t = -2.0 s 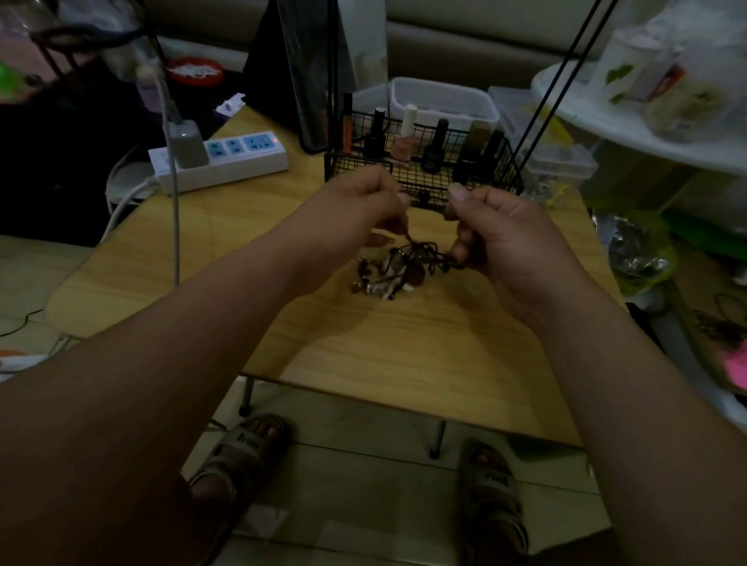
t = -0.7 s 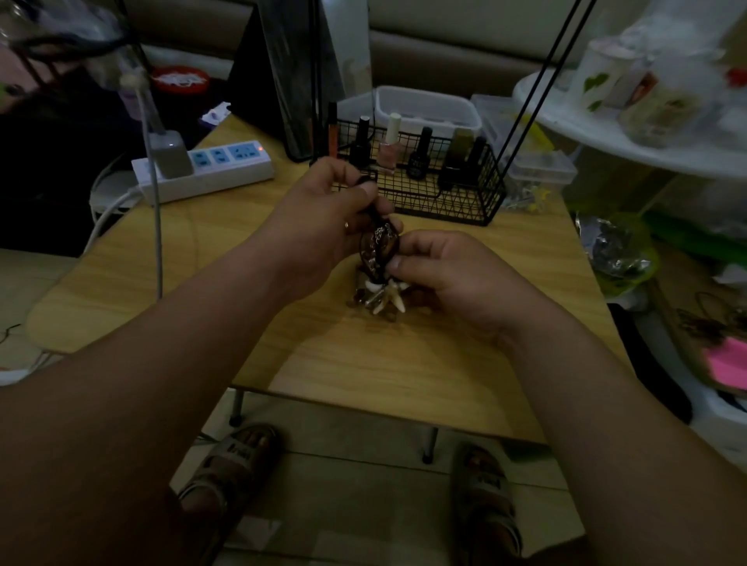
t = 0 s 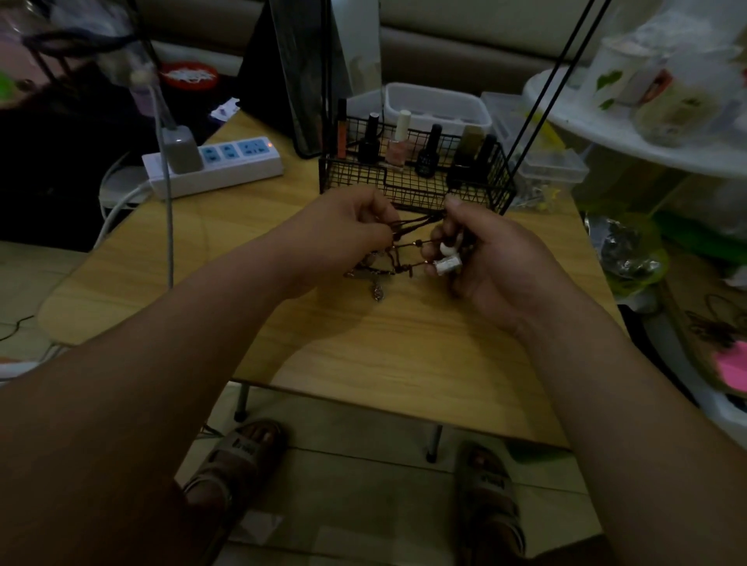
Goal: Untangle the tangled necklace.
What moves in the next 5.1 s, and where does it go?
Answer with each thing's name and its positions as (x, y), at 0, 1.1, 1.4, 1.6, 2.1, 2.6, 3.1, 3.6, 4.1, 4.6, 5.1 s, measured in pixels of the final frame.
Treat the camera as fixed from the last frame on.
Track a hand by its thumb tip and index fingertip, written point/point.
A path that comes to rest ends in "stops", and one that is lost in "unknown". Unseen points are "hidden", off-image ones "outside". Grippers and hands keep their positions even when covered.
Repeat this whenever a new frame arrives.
gold chain necklace with white starfish pendant: (448, 247) (430, 240) (430, 237) (423, 238) (411, 251) (430, 215) (431, 211) (413, 231) (433, 216) (464, 185) (500, 177)
black cord necklace bundle with metal charms: (394, 251) (376, 229) (393, 234) (382, 218) (387, 229) (379, 215) (389, 254) (396, 246) (378, 258) (376, 247) (378, 254)
left hand: (387, 239)/(398, 229) (379, 184)/(378, 210) (402, 175)/(421, 193) (402, 135)/(417, 180) (405, 158)/(414, 195) (390, 138)/(416, 187) (415, 217)/(417, 219) (402, 218)/(401, 227) (403, 210)/(406, 223) (407, 178)/(414, 205) (411, 182)/(402, 227)
right hand: (442, 203)/(446, 230) (463, 191)/(450, 230) (444, 209)/(433, 224) (458, 211)/(449, 209) (394, 237)/(420, 217) (420, 232)/(428, 215) (431, 227)/(434, 206) (449, 221)/(450, 199) (439, 233)/(434, 214) (455, 196)/(443, 191) (495, 174)/(479, 173)

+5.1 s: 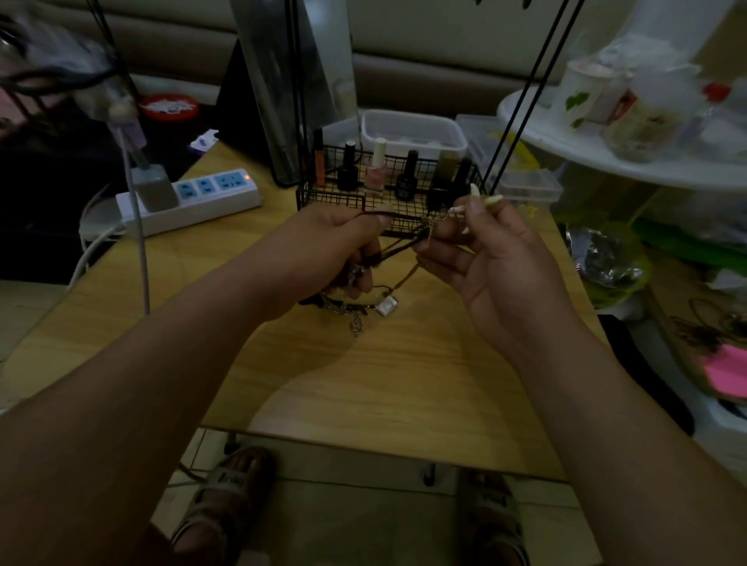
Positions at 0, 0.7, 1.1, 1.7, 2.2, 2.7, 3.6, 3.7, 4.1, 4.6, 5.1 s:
gold chain necklace with white starfish pendant: (473, 207) (418, 266) (419, 287) (396, 297) (412, 281) (407, 293) (461, 311) (463, 313) (457, 316) (434, 285) (437, 280)
black cord necklace bundle with metal charms: (356, 287) (346, 261) (347, 270) (345, 273) (370, 286) (409, 282) (351, 299) (355, 298) (408, 285) (410, 283) (364, 323)
left hand: (385, 214)/(379, 259) (384, 191)/(376, 247) (382, 211)/(367, 264) (375, 223)/(368, 258) (381, 238)/(398, 265) (427, 287)/(406, 290) (379, 247)/(355, 275) (377, 260)/(340, 287) (425, 309)/(429, 266) (421, 295)/(423, 297) (393, 284)/(397, 287)
right hand: (468, 204)/(452, 203) (438, 236)/(445, 232) (444, 223)/(425, 261) (430, 254)/(416, 273) (434, 239)/(426, 259) (421, 241)/(413, 260) (483, 215)/(475, 258) (491, 211)/(478, 251) (453, 215)/(444, 247) (536, 160)/(512, 186) (499, 185)/(510, 202)

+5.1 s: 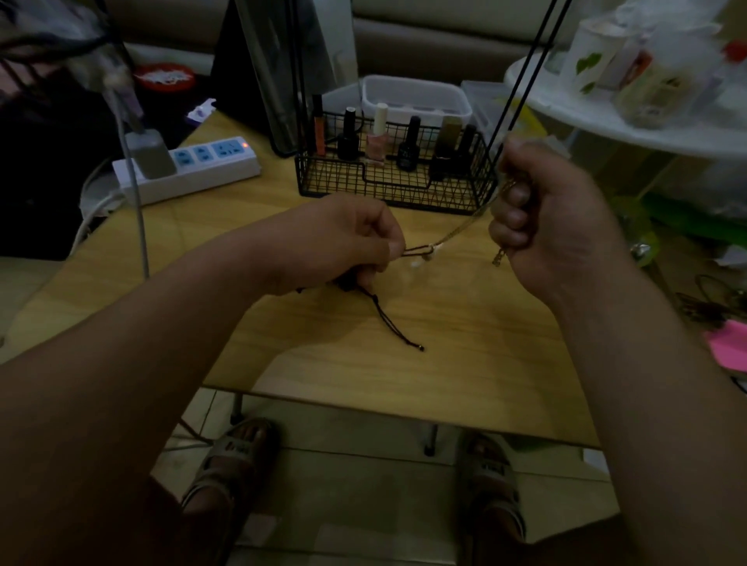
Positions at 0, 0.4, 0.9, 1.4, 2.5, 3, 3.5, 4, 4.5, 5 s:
gold chain necklace with white starfish pendant: (438, 245) (432, 270) (433, 277) (398, 225) (405, 226) (428, 227) (425, 215) (427, 239) (442, 225) (406, 238)
black cord necklace bundle with metal charms: (364, 289) (365, 310) (370, 322) (356, 277) (356, 291) (374, 312) (368, 306) (371, 303) (342, 289) (357, 299)
left hand: (393, 250)/(397, 253) (404, 267)/(403, 272) (427, 274)/(438, 271) (384, 202)/(394, 225) (394, 228)/(389, 236) (415, 255)/(411, 259) (409, 227)/(415, 220) (433, 263)/(422, 253) (378, 230)/(387, 247) (401, 229)/(407, 238)
right hand: (503, 145)/(514, 162) (479, 136)/(486, 159) (481, 114)/(470, 147) (418, 231)/(415, 237) (428, 197)/(413, 209) (473, 159)/(447, 171) (476, 157)/(461, 180) (454, 166)/(445, 194) (470, 157)/(456, 180) (438, 165)/(414, 180)

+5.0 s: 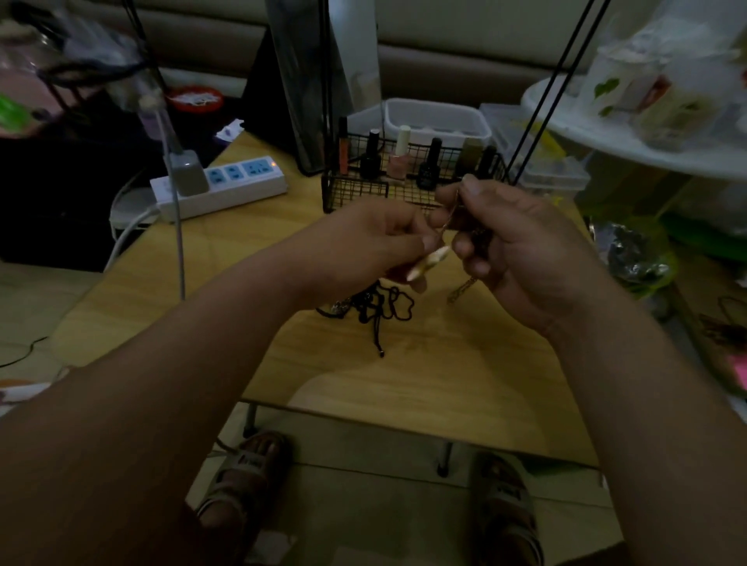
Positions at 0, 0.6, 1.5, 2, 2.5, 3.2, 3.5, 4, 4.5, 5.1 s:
gold chain necklace with white starfish pendant: (432, 257) (433, 255) (484, 238) (479, 233) (475, 257) (444, 276) (442, 271) (440, 273) (487, 245) (460, 240)
left hand: (427, 248)/(432, 256) (430, 201)/(421, 211) (475, 236)/(479, 248) (468, 243)/(482, 241) (480, 230)/(472, 250) (447, 249)/(448, 264) (452, 239)/(453, 259) (444, 243)/(448, 257) (489, 250)/(481, 238) (458, 217)/(463, 231)
right hand: (465, 187)/(440, 201) (489, 267)/(473, 244) (497, 253)/(485, 234) (479, 240)/(485, 250) (480, 243)/(481, 238) (460, 259)/(452, 261) (467, 247)/(456, 241) (459, 256)/(461, 252) (493, 243)/(489, 238) (486, 225)/(479, 228)

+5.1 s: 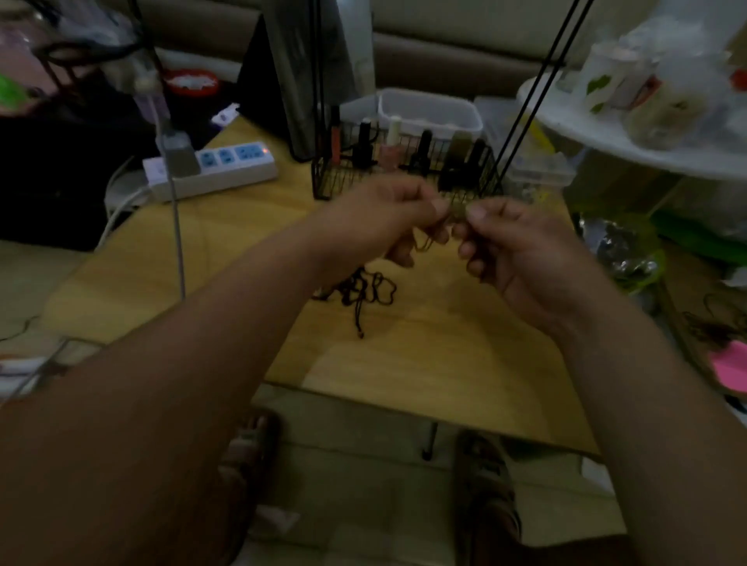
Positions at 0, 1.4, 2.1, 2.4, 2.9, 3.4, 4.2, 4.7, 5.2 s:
gold chain necklace with white starfish pendant: (441, 229) (459, 235) (447, 248) (447, 255) (442, 247) (417, 263) (425, 275) (429, 273) (423, 279)
left hand: (439, 207)/(444, 220) (462, 223)/(459, 230) (452, 222)/(459, 217) (453, 232)/(452, 238) (439, 232)/(438, 239) (433, 232)/(433, 246) (441, 255)/(437, 248) (445, 241)/(442, 246) (448, 252)/(443, 256)
right hand: (467, 215)/(460, 217) (485, 213)/(472, 220) (475, 225)/(463, 235) (472, 224)/(461, 234) (464, 231)/(462, 236) (474, 216)/(453, 225) (446, 248)/(448, 250) (456, 239)/(446, 251) (456, 234)/(446, 258)

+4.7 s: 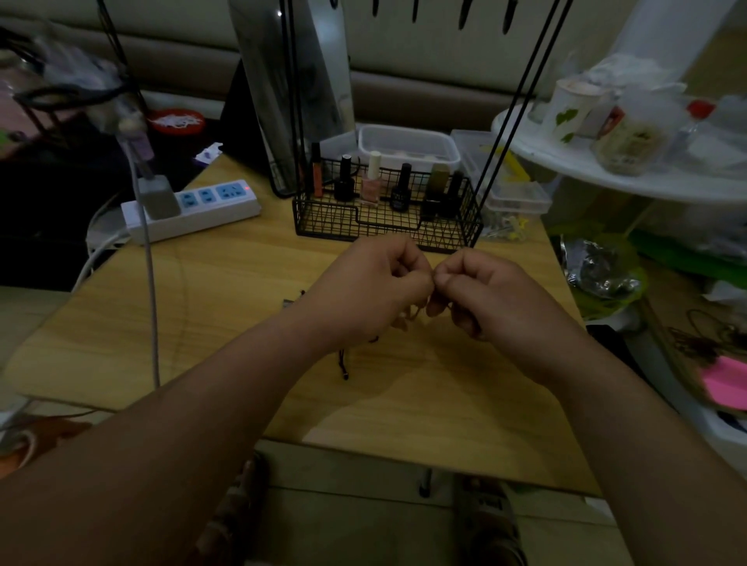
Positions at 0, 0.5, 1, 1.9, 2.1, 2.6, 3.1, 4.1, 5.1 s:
gold chain necklace with white starfish pendant: (413, 309) (408, 316) (403, 286) (416, 341) (418, 342) (418, 340) (417, 340) (410, 327) (419, 333)
left hand: (428, 276)/(425, 281) (431, 287)/(426, 291) (416, 266)/(412, 263) (427, 285)/(421, 290) (426, 279)/(429, 281) (423, 282)/(412, 280) (416, 288)/(425, 291) (411, 260)/(420, 269) (424, 279)/(428, 300)
right hand: (438, 274)/(430, 286) (438, 269)/(430, 293) (435, 287)/(433, 286) (443, 283)/(438, 285) (440, 289)/(439, 289) (449, 286)/(447, 287) (445, 286)/(435, 269) (444, 278)/(430, 292) (440, 291)/(439, 292)

